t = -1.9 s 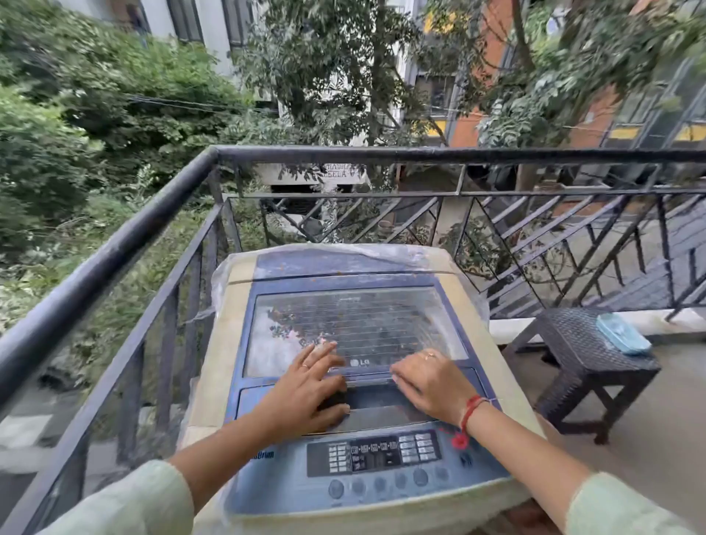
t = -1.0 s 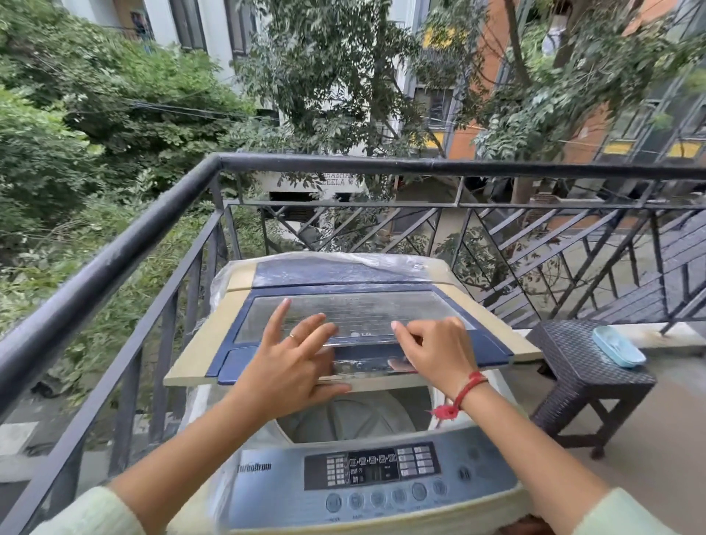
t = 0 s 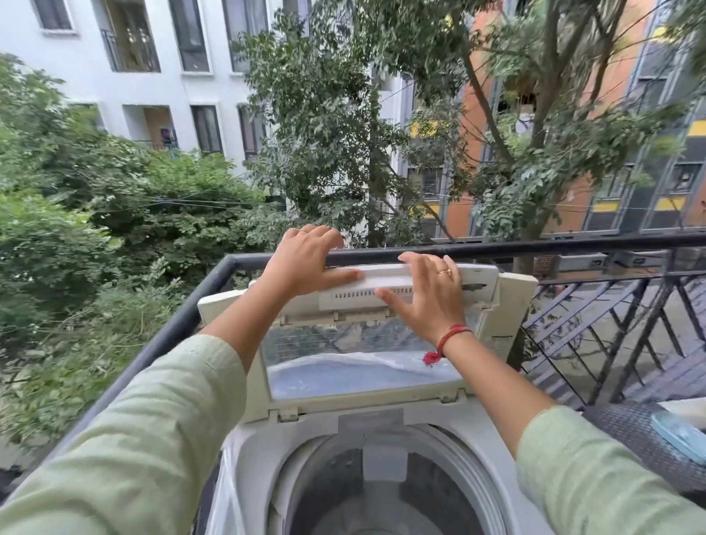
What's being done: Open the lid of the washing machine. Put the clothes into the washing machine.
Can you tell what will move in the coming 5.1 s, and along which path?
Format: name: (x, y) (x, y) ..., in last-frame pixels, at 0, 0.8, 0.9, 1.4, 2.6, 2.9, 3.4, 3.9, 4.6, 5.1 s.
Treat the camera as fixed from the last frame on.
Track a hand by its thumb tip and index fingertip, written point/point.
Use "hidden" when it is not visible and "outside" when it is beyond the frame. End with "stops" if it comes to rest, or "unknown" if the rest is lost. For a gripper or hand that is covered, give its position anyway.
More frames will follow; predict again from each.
washing machine lid with window: (364, 342) (362, 332) (362, 332) (362, 323) (342, 324) stops
left hand: (362, 271)/(338, 245) (327, 312)/(323, 247) (329, 318)/(323, 248) (332, 322)/(319, 258) (441, 442)/(439, 430) outside/(602, 528) outside outside outside outside
right hand: (381, 286)/(400, 259) (376, 276)/(392, 235) (378, 291)/(390, 244) (398, 318)/(394, 262) (501, 477)/(503, 454) outside outside outside outside outside

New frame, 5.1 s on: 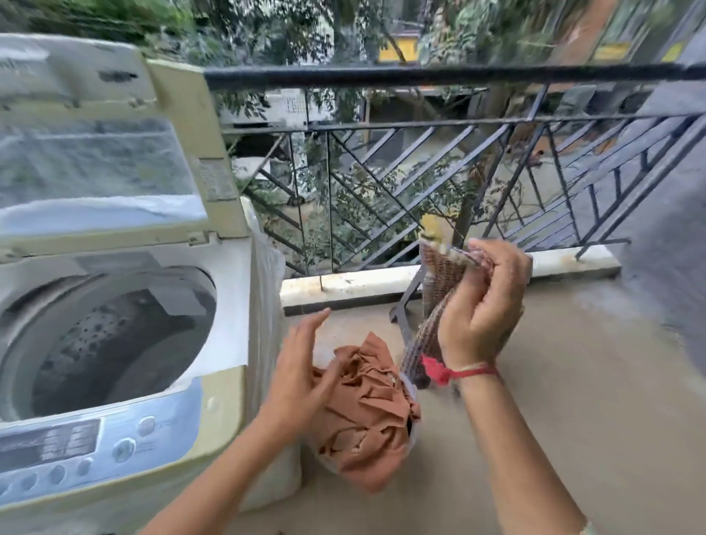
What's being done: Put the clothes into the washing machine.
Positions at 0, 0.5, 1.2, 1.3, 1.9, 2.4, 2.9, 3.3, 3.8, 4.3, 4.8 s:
small brown checkered cloth: (438, 298) (124, 277) (160, 300) (182, 338) (158, 368) stops
large rust-orange cloth with white trim: (364, 410) (364, 410) (364, 410) (364, 410) (364, 410) (364, 410) (364, 410) (366, 362) (369, 349) (362, 370) (404, 323)
left hand: (345, 354)/(332, 310) (56, 330)/(38, 285) (7, 293)/(31, 283) (28, 364)/(47, 360) (157, 327)/(169, 300) (370, 389)/(354, 367) (361, 401)/(346, 373) (350, 399)/(339, 366) (355, 376)/(359, 374) (336, 393)/(336, 386) (340, 342)/(340, 331)
right hand: (473, 254)/(462, 241) outside (142, 278)/(115, 274) (140, 353)/(129, 356) (225, 300)/(229, 287) (413, 381)/(408, 374) (371, 393)/(385, 362) (391, 373)/(382, 367) (399, 396)/(382, 377) (389, 368)/(391, 365) (464, 278)/(461, 276)

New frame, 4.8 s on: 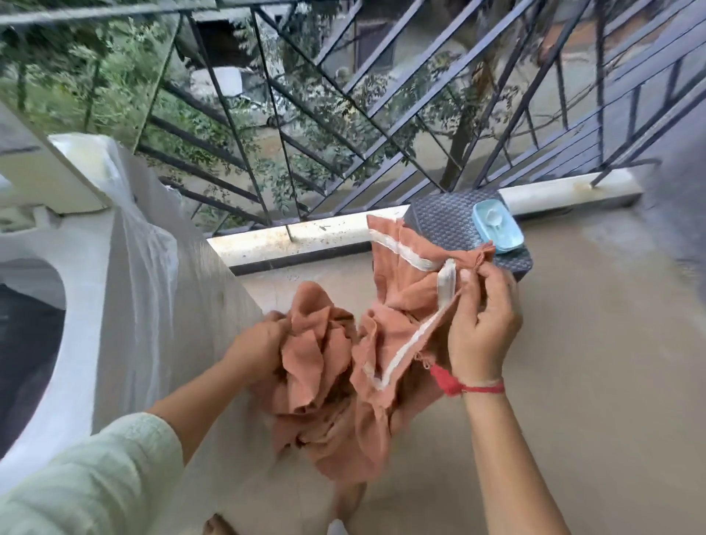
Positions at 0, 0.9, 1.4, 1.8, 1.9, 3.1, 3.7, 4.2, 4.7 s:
large rust-orange cloth with white trim: (370, 359) outside outside outside outside outside (88, 452) (9, 448) (74, 411)
left hand: (292, 348)/(295, 327) (260, 297)/(260, 265) (246, 296)/(220, 260) (148, 378)/(170, 333) (79, 293)/(72, 267) (115, 406)/(152, 287) outside outside (304, 363)/(288, 325)
right hand: (473, 274)/(468, 269) (492, 165)/(465, 149) (317, 287)/(294, 253) (274, 363)/(244, 338) (288, 324)/(285, 318) (181, 287)/(160, 275) (155, 467)/(234, 311) (139, 436)/(151, 374) (332, 427)/(339, 389)

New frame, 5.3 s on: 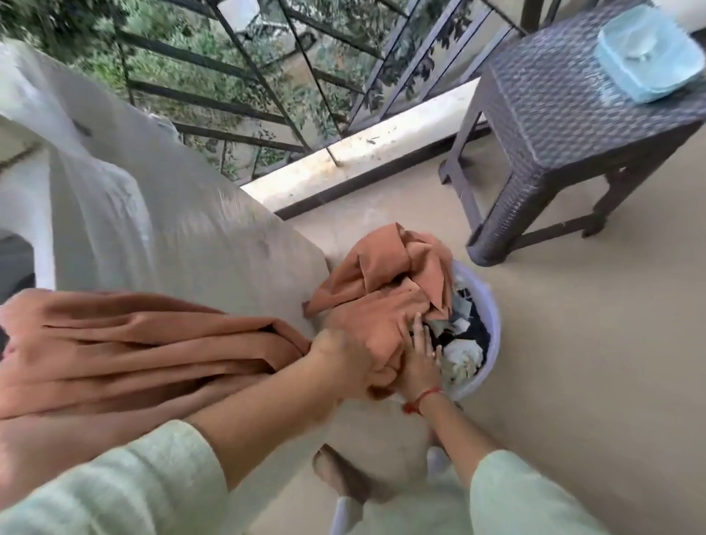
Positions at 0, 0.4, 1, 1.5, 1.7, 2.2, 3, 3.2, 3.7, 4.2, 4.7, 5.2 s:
large rust-orange cloth with white trim: (259, 342) (299, 346) outside outside outside outside (151, 345) (118, 359) outside (63, 374) (102, 366) outside
left hand: (359, 362)/(357, 352) (272, 361)/(265, 355) outside outside outside outside (26, 418)/(30, 403) outside outside outside outside/(33, 374) outside
right hand: (378, 374)/(399, 315) (370, 362)/(375, 321) (51, 481)/(28, 348) outside unknown

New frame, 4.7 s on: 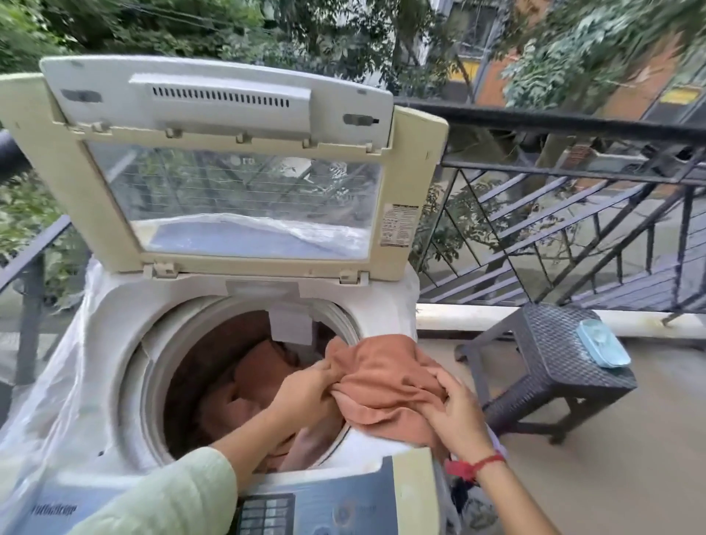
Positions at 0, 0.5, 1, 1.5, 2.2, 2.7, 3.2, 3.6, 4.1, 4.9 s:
large rust-orange cloth with white trim: (370, 392) (230, 287) (344, 391) (351, 369) (276, 384) (261, 419) (245, 404) stops
light grey ripped jeans: (429, 475) (429, 475) (429, 475) (429, 475) (429, 475) (429, 475) (429, 475) (429, 475) (431, 464) (443, 452)
left hand: (340, 396)/(348, 381) (85, 292)/(107, 258) (285, 424)/(305, 338) (347, 400)/(368, 353) (181, 427)/(200, 409) (271, 378)/(281, 357) (515, 416)/(512, 388) (450, 454)/(444, 432) (439, 479)/(427, 446) (469, 439)/(467, 439)
right hand: (409, 404)/(413, 376) (211, 318)/(224, 257) (377, 419)/(405, 332) (414, 392)/(414, 361) (262, 409)/(262, 401) (394, 365)/(384, 348) (560, 445)/(552, 435) (535, 493)/(526, 482) (476, 497)/(470, 463) (456, 474)/(453, 441)

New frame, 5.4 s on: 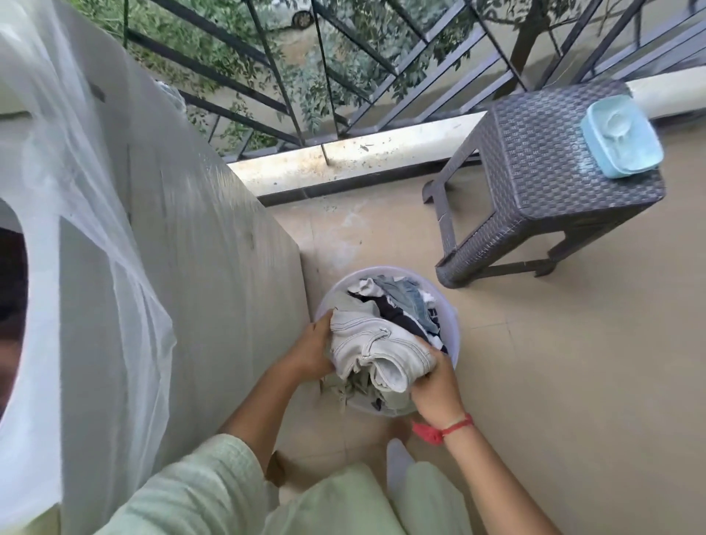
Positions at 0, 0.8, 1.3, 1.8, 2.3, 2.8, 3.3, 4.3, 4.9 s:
light grey ripped jeans: (375, 353) (436, 335) hidden outside outside (114, 296) outside (72, 321) outside
left hand: (348, 369)/(335, 313) (342, 263)/(352, 251) unknown

